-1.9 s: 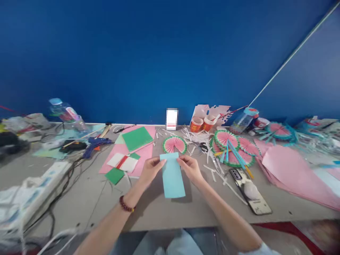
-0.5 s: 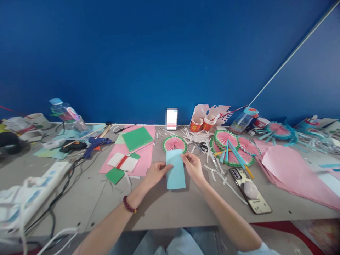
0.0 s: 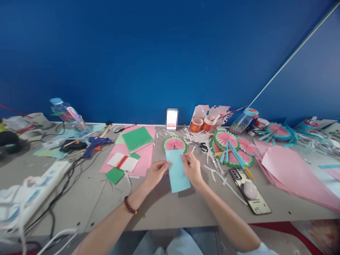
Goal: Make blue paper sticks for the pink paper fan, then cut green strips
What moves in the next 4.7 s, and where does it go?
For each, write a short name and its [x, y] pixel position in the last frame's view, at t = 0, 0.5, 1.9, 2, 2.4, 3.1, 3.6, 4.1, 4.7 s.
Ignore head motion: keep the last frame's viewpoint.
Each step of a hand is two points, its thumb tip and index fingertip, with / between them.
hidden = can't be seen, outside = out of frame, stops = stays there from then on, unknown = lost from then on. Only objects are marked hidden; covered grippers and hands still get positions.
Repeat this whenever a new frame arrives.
light blue paper sheet: [177, 171] [176, 174] [183, 162] [184, 163] [181, 162] [172, 156] [169, 153] [171, 153] [164, 168]
left hand: [171, 162]/[168, 172] [167, 160]/[164, 171] [178, 171]/[175, 181] [178, 172]/[176, 180] [173, 165]/[171, 177] [167, 160]/[169, 165] [165, 159]/[164, 168] [161, 162]/[166, 157] [166, 183]/[167, 175]
right hand: [182, 156]/[184, 160] [180, 158]/[182, 163] [191, 150]/[191, 155] [191, 150]/[192, 155] [189, 150]/[191, 156] [182, 155]/[181, 160] [181, 157]/[179, 156] [190, 156]/[184, 156] [188, 171]/[187, 162]

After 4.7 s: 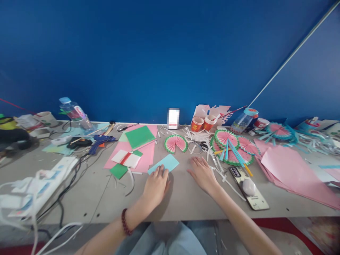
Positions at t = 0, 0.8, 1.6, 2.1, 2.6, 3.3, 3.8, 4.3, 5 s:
light blue paper sheet: [165, 165] [171, 175] [170, 174] [170, 172] [170, 170] [171, 166] [171, 167] [173, 168] [173, 175]
left hand: [167, 179]/[168, 172] [176, 172]/[177, 166] [177, 177]/[179, 165] [180, 199]/[180, 181] [176, 186]/[181, 182] [180, 177]/[179, 170] [180, 179]/[179, 172] [182, 181]/[180, 174] [174, 169]/[178, 161]
right hand: [189, 168]/[188, 160] [181, 164]/[174, 162] [180, 163]/[174, 162] [180, 163]/[174, 163] [181, 164]/[174, 162] [177, 160]/[179, 160] [178, 156]/[180, 158] [181, 151]/[180, 155] [179, 156]/[180, 159]

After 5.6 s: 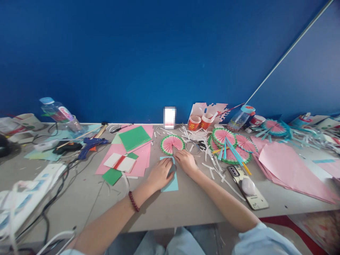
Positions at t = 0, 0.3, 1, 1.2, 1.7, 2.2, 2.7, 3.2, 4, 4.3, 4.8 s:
left hand: [173, 172]/[175, 163] [173, 172]/[175, 163] [170, 166]/[174, 165] stops
right hand: [175, 156]/[176, 159] [175, 157]/[176, 161] [175, 159]/[177, 163] [175, 160]/[177, 163] [177, 164]/[177, 167] [177, 169]/[177, 173] [177, 172]/[177, 175] [177, 179]/[178, 184] [181, 169]/[181, 172] [175, 155]/[176, 157] [176, 159]/[176, 161]

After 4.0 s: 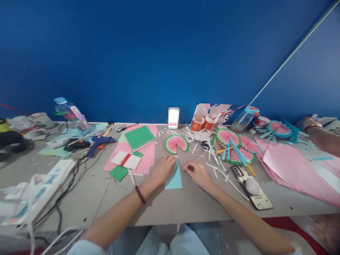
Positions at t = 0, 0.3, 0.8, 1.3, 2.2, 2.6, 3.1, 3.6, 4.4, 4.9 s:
light blue paper sheet: [174, 175] [175, 175] [174, 175] [174, 175] [174, 175] [174, 175] [169, 169] [169, 175] [173, 175] [175, 176]
left hand: [173, 164]/[178, 161] [174, 165]/[177, 163] [173, 164]/[177, 162] [173, 165]/[179, 161] [176, 168]/[180, 161] [177, 168]/[180, 157] [170, 161]/[170, 151] [168, 160]/[172, 153] [167, 157]/[169, 152] [173, 168]/[175, 159]
right hand: [185, 168]/[185, 171] [179, 155]/[180, 157] [180, 159]/[180, 161] [181, 164]/[182, 166] [184, 181]/[185, 186] [184, 186]/[185, 190] [182, 158]/[178, 157] [183, 159]/[178, 157] [182, 156]/[182, 152] [179, 164]/[173, 157]

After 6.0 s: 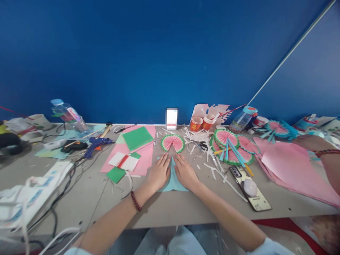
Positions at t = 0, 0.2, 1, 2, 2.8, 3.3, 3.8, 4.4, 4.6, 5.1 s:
light blue paper sheet: [173, 175] [172, 170] [176, 169] [178, 164] [180, 167] [179, 164] [180, 162] [175, 156] [175, 157] [175, 165]
left hand: [170, 167]/[171, 158] [168, 163]/[168, 158] [168, 168]/[170, 157] [169, 167]/[170, 156] [168, 167]/[171, 160] [171, 162]/[170, 151] [170, 161]/[170, 155] [168, 157]/[166, 153] [168, 158]/[167, 160] [157, 150]/[170, 162]
right hand: [176, 166]/[173, 157] [177, 166]/[172, 158] [174, 168]/[175, 157] [174, 167]/[174, 156] [177, 166]/[175, 157] [182, 156]/[178, 154] [187, 152]/[175, 154] [184, 156]/[181, 153] [184, 157]/[181, 154] [186, 160]/[183, 158]

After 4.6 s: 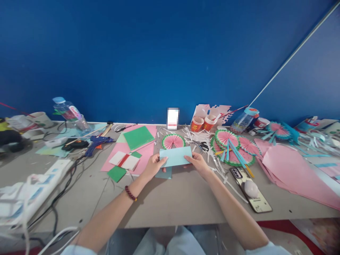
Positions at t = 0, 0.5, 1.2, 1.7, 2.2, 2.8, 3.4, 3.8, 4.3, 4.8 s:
light blue paper sheet: [175, 157] [176, 165] [170, 183] [169, 174] [168, 175] [167, 179] stops
left hand: [169, 157]/[168, 160] [158, 149]/[171, 161] [176, 164]/[184, 170] [177, 166]/[177, 162] [177, 168]/[177, 163] [176, 167]/[175, 168] [174, 165]/[175, 164] [175, 166]/[175, 166] stops
right hand: [184, 157]/[182, 154] [187, 160]/[183, 158] [182, 167]/[178, 166] [184, 158]/[182, 164] [180, 162]/[180, 164] [178, 164]/[179, 167] [178, 164]/[177, 160] [178, 163]/[177, 161] [178, 164]/[177, 161] [182, 158]/[179, 160]

